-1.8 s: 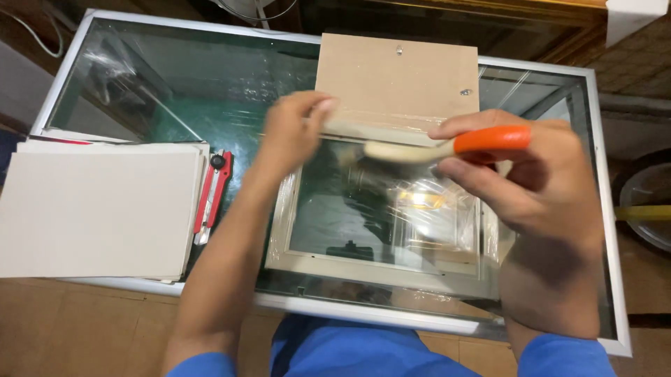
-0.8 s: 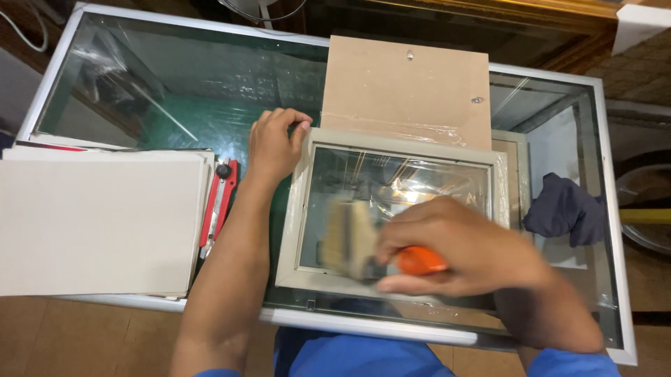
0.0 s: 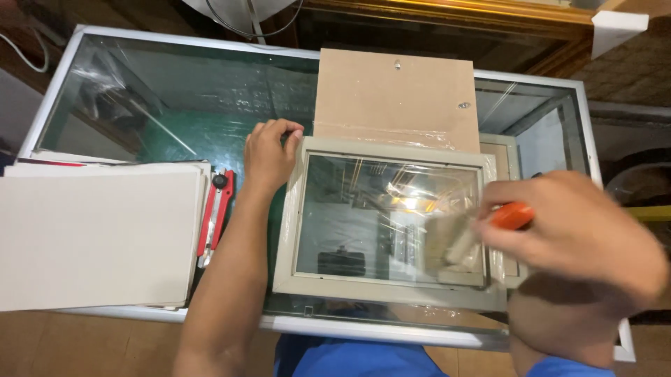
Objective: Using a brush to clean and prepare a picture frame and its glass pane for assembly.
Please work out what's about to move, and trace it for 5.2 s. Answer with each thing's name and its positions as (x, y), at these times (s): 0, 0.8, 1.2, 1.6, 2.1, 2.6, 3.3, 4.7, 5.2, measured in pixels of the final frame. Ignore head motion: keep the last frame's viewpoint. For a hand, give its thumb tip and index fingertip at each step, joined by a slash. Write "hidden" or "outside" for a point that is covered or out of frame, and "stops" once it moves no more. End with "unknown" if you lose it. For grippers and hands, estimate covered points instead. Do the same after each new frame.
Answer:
paintbrush with orange-tipped handle: (474, 232) (509, 185) (456, 165) (378, 164) (571, 182) (404, 178) (518, 238) (353, 187) (391, 154)
right hand: (478, 228)/(488, 228) (513, 191)/(511, 180) (484, 176)/(470, 159) (408, 192)/(401, 168) (580, 183)/(575, 174) (404, 172)/(405, 171) (523, 208)/(521, 213) (382, 173)/(372, 170) (410, 160)/(401, 152)

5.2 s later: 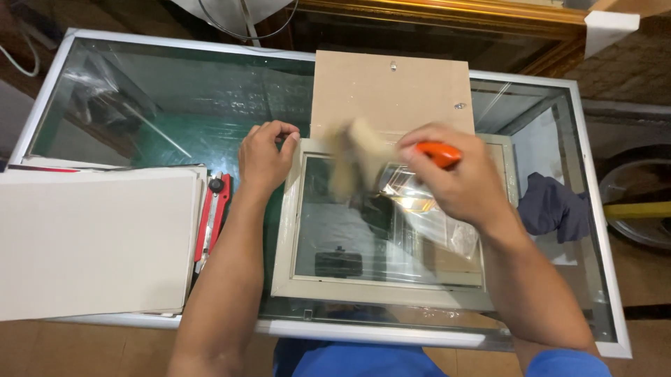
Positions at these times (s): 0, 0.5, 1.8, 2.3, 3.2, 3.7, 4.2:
paintbrush with orange-tipped handle: (386, 155) (428, 124) (454, 255) (484, 260) (364, 164) (504, 147) (472, 181)
right hand: (404, 161)/(396, 153) (440, 145)/(435, 132) (487, 239)/(469, 240) (520, 247)/(498, 247) (393, 152)/(386, 146) (523, 144)/(517, 132) (497, 164)/(487, 163)

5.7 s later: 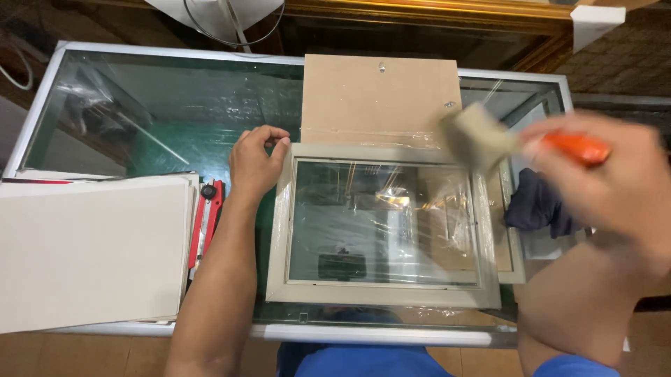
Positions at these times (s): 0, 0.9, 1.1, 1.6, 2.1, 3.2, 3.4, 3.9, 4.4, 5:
paintbrush with orange-tipped handle: (514, 143) (414, 283) (360, 143) (373, 277) (397, 152) (565, 155) (411, 185) (559, 124) (490, 136) (468, 176)
right hand: (534, 163)/(520, 149) (448, 294)/(425, 283) (384, 188)/(373, 168) (431, 278)/(404, 281) (421, 141)/(413, 133) (582, 137)/(574, 138) (452, 183)/(443, 167) (569, 111)/(565, 115) (503, 138)/(499, 128) (499, 175)/(486, 159)

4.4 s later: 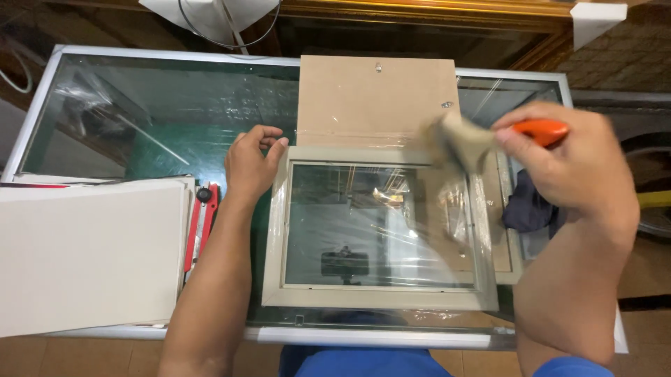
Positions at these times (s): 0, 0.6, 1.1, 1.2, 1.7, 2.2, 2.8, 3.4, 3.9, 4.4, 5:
paintbrush with orange-tipped handle: (488, 139) (466, 179) (456, 269) (466, 285) (442, 123) (411, 261) (400, 213) (481, 139) (436, 135) (407, 162) (350, 122)
left hand: (282, 144)/(277, 137) (281, 143)/(278, 136) (282, 145)/(279, 137) (283, 145)/(280, 138) (282, 143)/(280, 136) (322, 157)/(313, 132) (408, 247)/(403, 230) (472, 162)/(475, 144) (445, 156)/(430, 146) (410, 181)/(398, 175) (362, 144)/(360, 132)
right hand: (501, 141)/(497, 131) (497, 178)/(484, 162) (487, 280)/(477, 275) (500, 290)/(483, 289) (458, 153)/(452, 130) (437, 277)/(426, 261) (500, 148)/(493, 145) (501, 134)/(488, 136) (491, 135)/(484, 134) (487, 137)/(481, 135) (478, 141)/(475, 134)

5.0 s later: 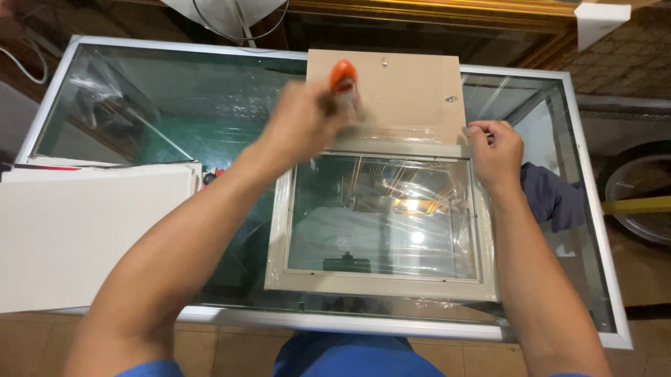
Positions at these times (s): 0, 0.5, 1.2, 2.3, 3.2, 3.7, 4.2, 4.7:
paintbrush with orange-tipped handle: (344, 103) (298, 103) (415, 145) (268, 200) (253, 213) (348, 142) (392, 144) (423, 128)
left hand: (355, 124)/(354, 113) (303, 128)/(306, 118) (428, 138)/(416, 127) (285, 199)/(289, 195) (263, 227)/(277, 213) (345, 162)/(358, 155) (400, 165)/(395, 154) (430, 145)/(439, 134)
right hand: (473, 131)/(471, 125) (475, 131)/(471, 131) (499, 125)/(481, 119) (493, 118)/(476, 120) stops

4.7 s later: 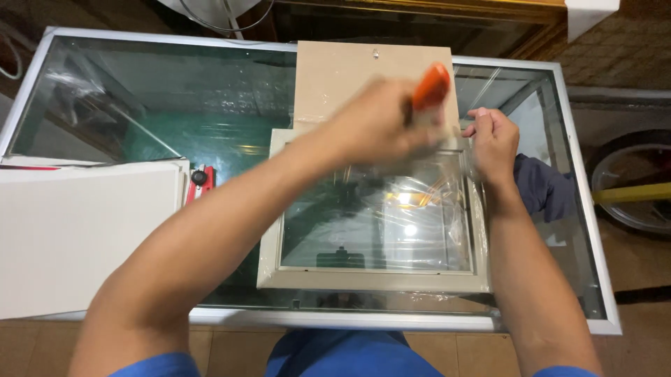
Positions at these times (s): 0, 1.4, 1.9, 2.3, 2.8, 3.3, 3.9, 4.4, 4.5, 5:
paintbrush with orange-tipped handle: (417, 124) (461, 184) (371, 139) (292, 143) (355, 260) (389, 226) (412, 189) (366, 193) (304, 198) (452, 188)
left hand: (425, 141)/(433, 129) (464, 189)/(457, 176) (380, 133)/(373, 127) (287, 158)/(303, 150) (365, 278)/(365, 270) (398, 228)/(398, 215) (429, 197)/(419, 186) (372, 196)/(371, 187) (306, 202)/(308, 193) (453, 192)/(448, 180)
right hand: (483, 114)/(468, 116) (524, 107)/(484, 110) (509, 106)/(480, 110) (495, 110)/(473, 114) (495, 109)/(475, 114) (494, 110)/(474, 114) (496, 109)/(473, 114) (494, 109)/(470, 115) (491, 110)/(469, 116) (514, 105)/(479, 111)

